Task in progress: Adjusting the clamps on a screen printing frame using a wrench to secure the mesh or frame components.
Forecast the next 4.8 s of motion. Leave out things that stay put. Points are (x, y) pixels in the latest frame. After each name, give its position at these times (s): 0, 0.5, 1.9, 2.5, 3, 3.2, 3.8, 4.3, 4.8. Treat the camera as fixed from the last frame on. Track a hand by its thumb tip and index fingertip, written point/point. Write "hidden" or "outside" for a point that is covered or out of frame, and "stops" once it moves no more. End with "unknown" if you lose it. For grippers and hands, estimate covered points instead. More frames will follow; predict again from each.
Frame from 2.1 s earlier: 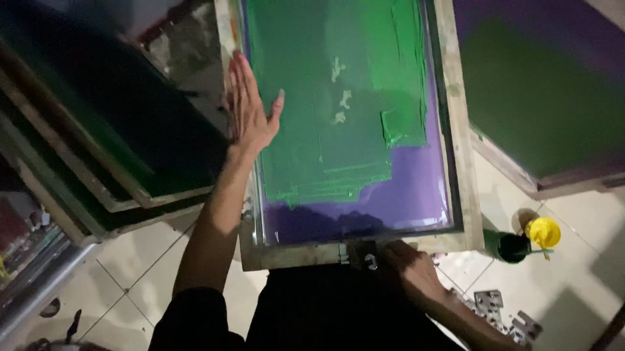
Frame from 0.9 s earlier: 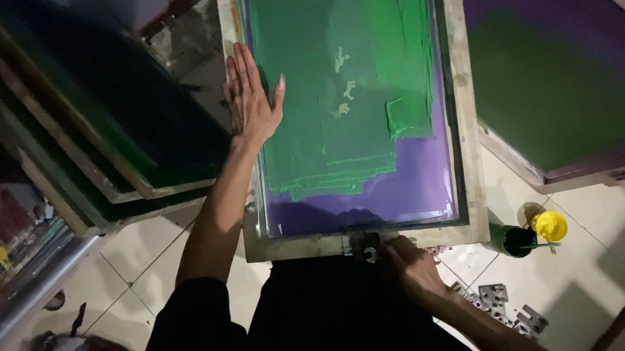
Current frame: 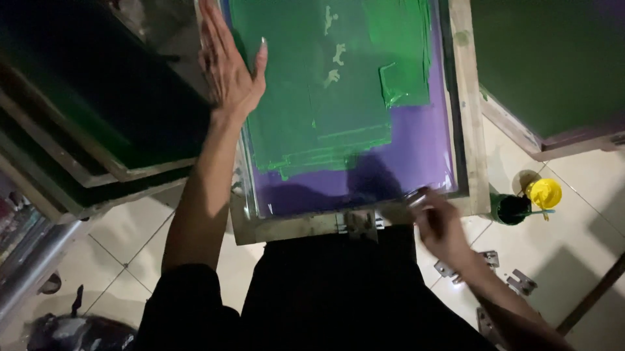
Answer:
silver open-ended wrench: (405, 205) (410, 220) (400, 230) (391, 202) (340, 215) (346, 245) (373, 222) (368, 222) (363, 227)
right hand: (416, 211)/(410, 212) (431, 220)/(423, 221) (416, 225)/(413, 225) (395, 191)/(392, 186) (362, 215)/(337, 214) (347, 250)/(348, 246) (416, 228)/(385, 212) (400, 230)/(376, 220) (375, 222)/(374, 221)

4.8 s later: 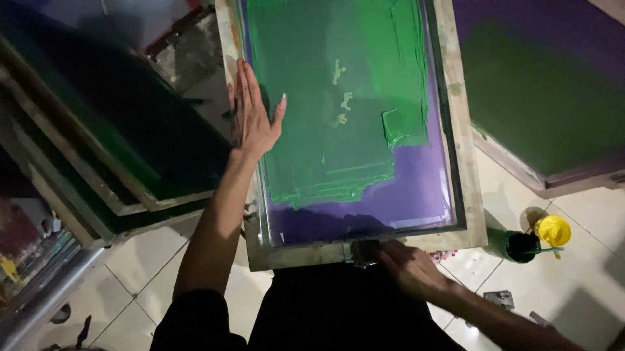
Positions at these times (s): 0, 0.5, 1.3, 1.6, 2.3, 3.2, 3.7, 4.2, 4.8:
silver open-ended wrench: (369, 259) (369, 265) (366, 262) (420, 226) (412, 270) (410, 255) (393, 227) (328, 273) (367, 282)
right hand: (380, 254)/(379, 253) (380, 251)/(383, 262) (381, 257)/(379, 256) (431, 231)/(422, 236) (426, 274)/(417, 275) (421, 250)/(418, 252) (393, 224)/(394, 224) (348, 282)/(334, 272) (365, 306)/(355, 290)

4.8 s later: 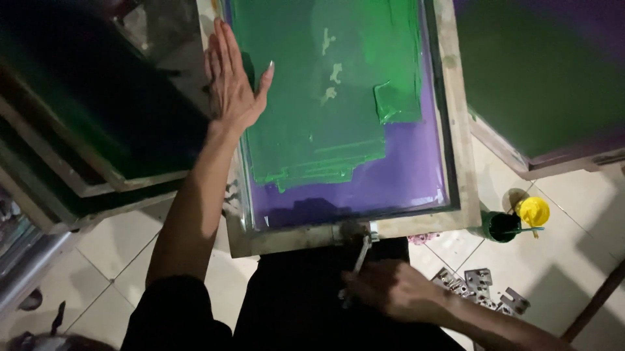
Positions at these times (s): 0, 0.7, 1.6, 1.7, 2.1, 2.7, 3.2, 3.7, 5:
silver open-ended wrench: (358, 265) (443, 213) (392, 250) (395, 242) (380, 208) (369, 226) (362, 239) (372, 264) (368, 244)
left hand: (270, 66)/(227, 27) (265, 64)/(216, 29) (249, 61)/(206, 33) (249, 62)/(209, 32) (255, 62)/(210, 30) (255, 65)/(213, 28) (258, 60)/(213, 26) (259, 62)/(213, 32) (238, 54)/(189, 33)
right hand: (356, 290)/(346, 274) (457, 196)/(452, 224) (399, 254)/(410, 268) (406, 241)/(407, 248) (370, 189)/(379, 200) (303, 203)/(315, 214) (313, 267)/(296, 259) (386, 255)/(355, 248) (374, 245)/(365, 233)

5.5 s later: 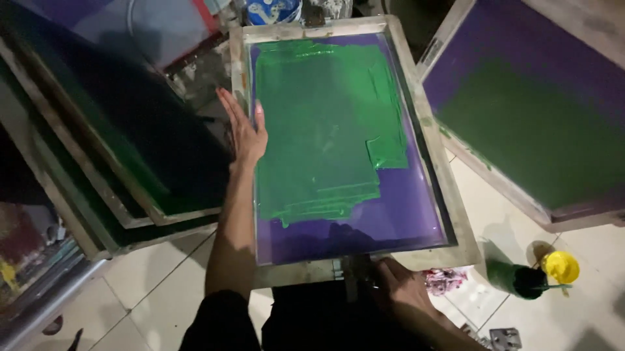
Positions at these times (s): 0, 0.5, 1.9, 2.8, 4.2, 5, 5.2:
silver open-ended wrench: (373, 279) (368, 283) (408, 279) (400, 297) (405, 273) (390, 290) (401, 276)
wooden screen printing frame with green-coated purple mesh: (332, 140) (339, 138) (335, 133) (335, 135) (334, 133) (336, 128) (336, 127)
left hand: (260, 105)/(223, 89) (289, 93)/(260, 68) (270, 98)/(232, 80) (267, 100)/(236, 84) (264, 98)/(234, 80) (268, 94)/(236, 75) (268, 96)/(236, 75)
right hand: (373, 286)/(374, 269) (375, 276)/(370, 278) (429, 294)/(421, 303) (413, 307)/(410, 310) (423, 274)/(421, 275) (405, 300)/(407, 296) (415, 280)/(420, 285)

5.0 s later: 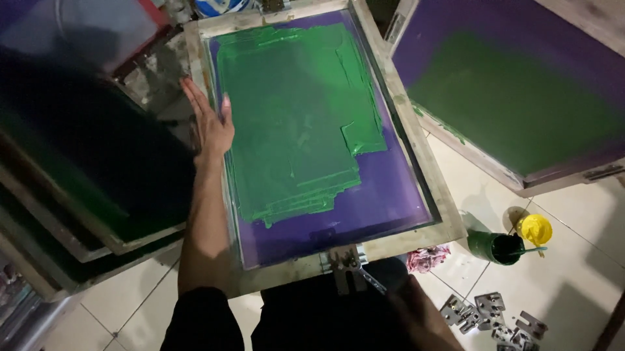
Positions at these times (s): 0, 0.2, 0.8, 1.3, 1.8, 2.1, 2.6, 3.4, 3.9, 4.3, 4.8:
silver open-ended wrench: (376, 285) (385, 270) (375, 244) (361, 230) (360, 267) (361, 267) (371, 261) (395, 273) (390, 286) (387, 260) (361, 229)
right hand: (391, 294)/(393, 288) (398, 273)/(405, 277) (387, 237)/(383, 230) (354, 236)/(347, 207) (352, 273)/(354, 253) (375, 266)/(361, 255) (375, 267)/(375, 250) (422, 272)/(413, 278) (408, 292)/(406, 314) (403, 251)/(398, 256) (350, 206)/(355, 219)

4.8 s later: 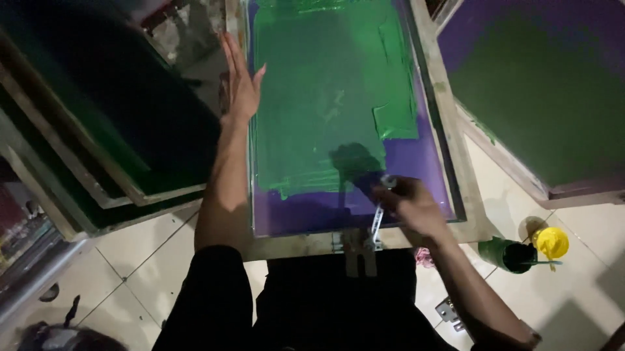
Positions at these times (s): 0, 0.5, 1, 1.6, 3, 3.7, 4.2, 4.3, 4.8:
silver open-ended wrench: (380, 214) (357, 249) (357, 255) (357, 262) (400, 262) (392, 270) (396, 280) stops
left hand: (266, 68)/(226, 36) (267, 68)/(231, 37) (261, 62)/(232, 42) (257, 70)/(228, 46) (258, 84)/(230, 66) (259, 83)/(241, 66) (261, 82)/(232, 64) stops
right hand: (372, 190)/(375, 204) (339, 230)/(345, 234) (324, 253)/(305, 214) (313, 285)/(305, 274) (427, 261)/(416, 262) (407, 273)/(408, 284) (411, 282)/(412, 294) (411, 283)/(411, 292) (406, 283)/(404, 292)

